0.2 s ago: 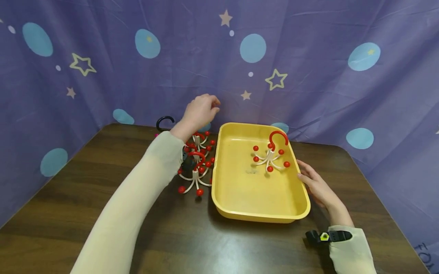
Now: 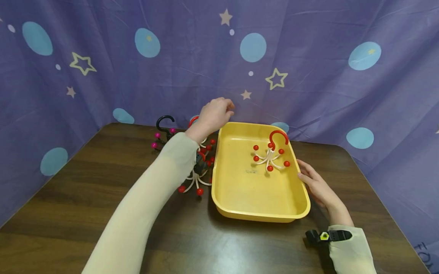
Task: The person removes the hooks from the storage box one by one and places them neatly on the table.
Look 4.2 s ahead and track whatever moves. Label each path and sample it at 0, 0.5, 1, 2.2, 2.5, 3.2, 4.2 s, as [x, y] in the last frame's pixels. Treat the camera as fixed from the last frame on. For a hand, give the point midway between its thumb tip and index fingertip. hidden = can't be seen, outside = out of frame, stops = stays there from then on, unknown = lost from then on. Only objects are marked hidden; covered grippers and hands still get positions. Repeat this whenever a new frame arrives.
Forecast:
red and white multi-prong hook: [271, 154] [271, 154] [271, 154] [268, 155] [266, 153] [261, 147] [237, 132]
left hand: [229, 111] [257, 126] [275, 130] [268, 135] [267, 133] [263, 124] [235, 104]

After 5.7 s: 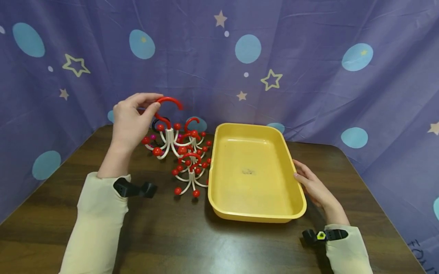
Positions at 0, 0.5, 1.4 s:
red and white multi-prong hook: [169, 133] [158, 147] [153, 158]
left hand: [156, 99] [143, 116] [139, 135]

